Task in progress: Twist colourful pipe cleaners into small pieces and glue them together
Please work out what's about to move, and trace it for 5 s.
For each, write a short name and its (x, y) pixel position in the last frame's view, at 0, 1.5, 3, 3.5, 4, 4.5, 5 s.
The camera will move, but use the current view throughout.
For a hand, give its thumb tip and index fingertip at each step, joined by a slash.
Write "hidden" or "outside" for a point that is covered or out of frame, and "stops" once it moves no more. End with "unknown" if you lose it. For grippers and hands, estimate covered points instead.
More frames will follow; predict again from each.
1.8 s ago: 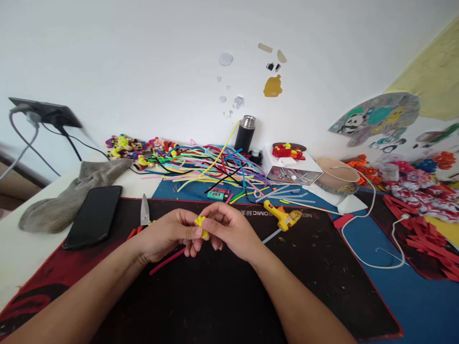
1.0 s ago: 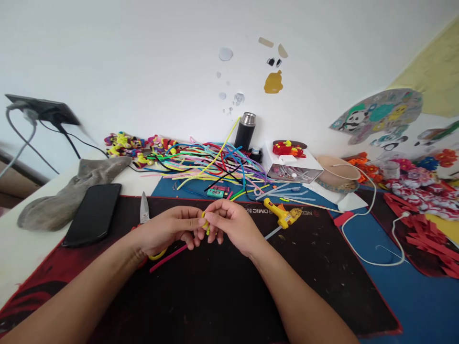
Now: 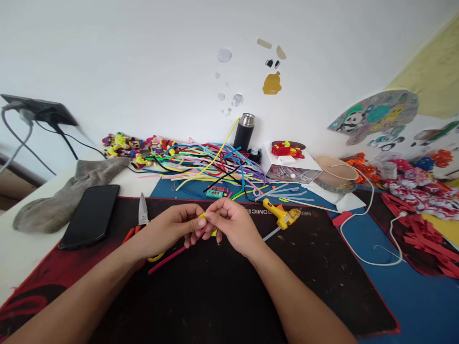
folded yellow pipe cleaner: (204, 218) (207, 215) (208, 216) (205, 209) (209, 215) stops
left hand: (211, 220)/(203, 231) (209, 214)/(196, 230) (207, 219)/(207, 219) (203, 209)/(195, 226) (208, 216)/(204, 229) (210, 217)/(207, 222) (208, 215)/(203, 227)
right hand: (204, 213)/(208, 213) (208, 207)/(212, 225) (211, 202)/(218, 227) (219, 197)/(210, 219) (209, 204)/(212, 221) (210, 204)/(218, 221) (209, 205)/(211, 225)

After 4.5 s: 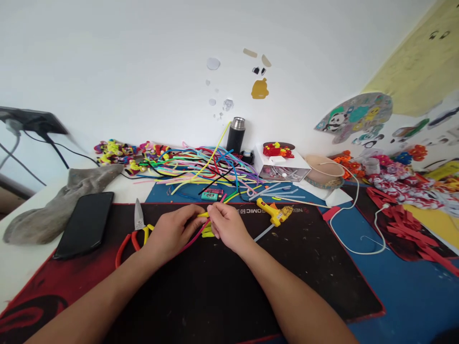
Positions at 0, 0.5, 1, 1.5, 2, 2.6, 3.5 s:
folded yellow pipe cleaner: (204, 215) (204, 216) (204, 212) (205, 215) (205, 216) (211, 222) (208, 220)
left hand: (206, 218)/(203, 223) (203, 216)/(199, 228) (200, 218)/(200, 219) (202, 218)/(198, 227) (205, 218)/(206, 220) (209, 222)/(206, 224) (177, 187)/(171, 189)
right hand: (204, 206)/(214, 221) (204, 207)/(207, 226) (209, 202)/(215, 223) (207, 204)/(214, 225) (207, 206)/(213, 226) (231, 188)/(228, 203) (227, 189)/(224, 206)

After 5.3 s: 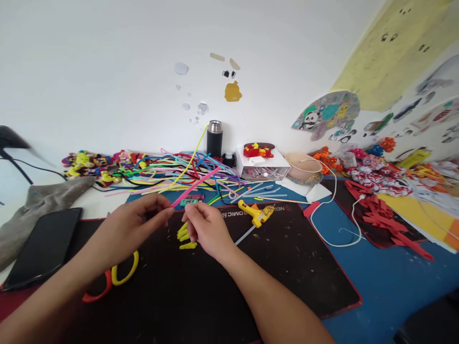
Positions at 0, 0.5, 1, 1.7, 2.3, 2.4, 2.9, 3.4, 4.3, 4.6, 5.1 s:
pink pipe cleaner: (172, 205) (177, 214) (179, 210) (176, 209) (170, 225) (168, 235) (174, 249) (177, 254) (174, 256) (166, 255) (144, 312)
left hand: (176, 209)/(171, 215) (176, 218)/(174, 219) (149, 208)/(151, 202) (160, 203)/(165, 223) (149, 196)/(160, 202) (156, 199)/(166, 205) (175, 214)/(178, 224) (162, 209)/(172, 212) (158, 210)/(165, 215) (153, 210)/(159, 215) (173, 232)/(175, 245)
right hand: (186, 203)/(185, 221) (181, 208)/(178, 212) (195, 194)/(187, 201) (191, 199)/(182, 203) (180, 208)/(171, 225) (173, 214)/(167, 235) (167, 219)/(165, 237) (158, 231)/(159, 252) (160, 229)/(160, 254) (162, 226)/(160, 243) (174, 215)/(168, 218)

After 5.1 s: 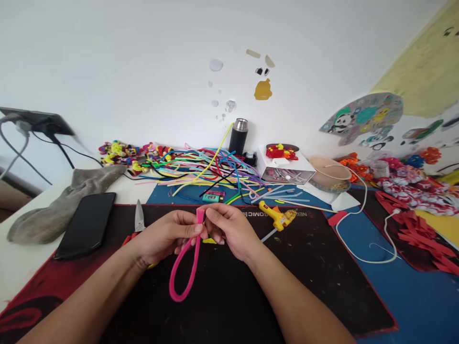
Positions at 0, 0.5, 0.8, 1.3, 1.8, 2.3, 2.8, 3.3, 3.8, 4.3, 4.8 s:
pink pipe cleaner: (177, 298) (163, 306) (184, 283) (208, 215) (213, 206) (215, 207) stops
left hand: (205, 225)/(204, 237) (205, 230)/(203, 243) (211, 224)/(206, 239) (206, 209)/(201, 232) (202, 209)/(199, 216) (202, 213)/(204, 215) (206, 217)/(205, 222) (203, 212)/(203, 217) (200, 220)/(203, 215) (204, 223)/(201, 217) (203, 220)/(200, 217)
right hand: (206, 208)/(198, 211) (199, 216)/(196, 224) (203, 209)/(203, 223) (226, 192)/(220, 202) (232, 190)/(227, 197) (234, 188)/(228, 195) (238, 186)/(230, 194) (238, 186)/(231, 194) (240, 186)/(230, 193) stops

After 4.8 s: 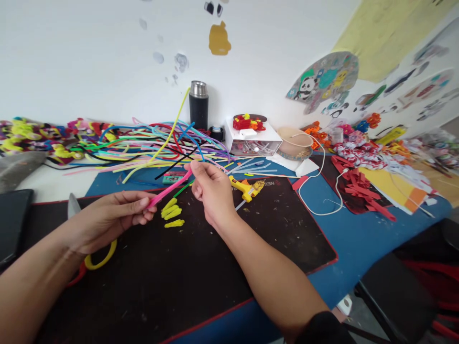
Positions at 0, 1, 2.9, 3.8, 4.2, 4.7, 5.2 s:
pink pipe cleaner: (171, 188) (170, 189) (99, 140) (168, 184) (159, 188) (154, 186) (150, 185)
left hand: (153, 204)/(155, 202) (154, 206)/(152, 205) (116, 184)/(102, 178) (139, 191)/(140, 178) (137, 191)/(148, 183) (141, 182)/(142, 181) (134, 181)/(135, 177)
right hand: (194, 157)/(187, 169) (191, 156)/(186, 169) (189, 158)/(180, 169) (170, 171)/(155, 183) (161, 178)/(151, 196) (160, 177)/(150, 181) (150, 192)/(148, 182)

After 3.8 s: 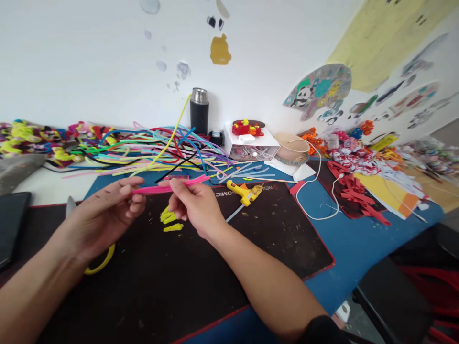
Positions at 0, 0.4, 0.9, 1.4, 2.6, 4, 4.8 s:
pink pipe cleaner: (169, 188) (159, 192) (155, 190) (150, 189) (152, 201) (142, 208) (142, 203)
left hand: (140, 195)/(140, 182) (139, 195)/(149, 187) (141, 186)/(143, 185) (134, 185)/(135, 181) (146, 196)/(151, 198) (145, 203)/(151, 200) (148, 201)/(153, 197)
right hand: (170, 176)/(156, 187) (162, 182)/(152, 200) (161, 181)/(151, 185) (151, 196)/(149, 186) (147, 192)/(157, 207) (136, 202)/(156, 219) (142, 204)/(156, 221)

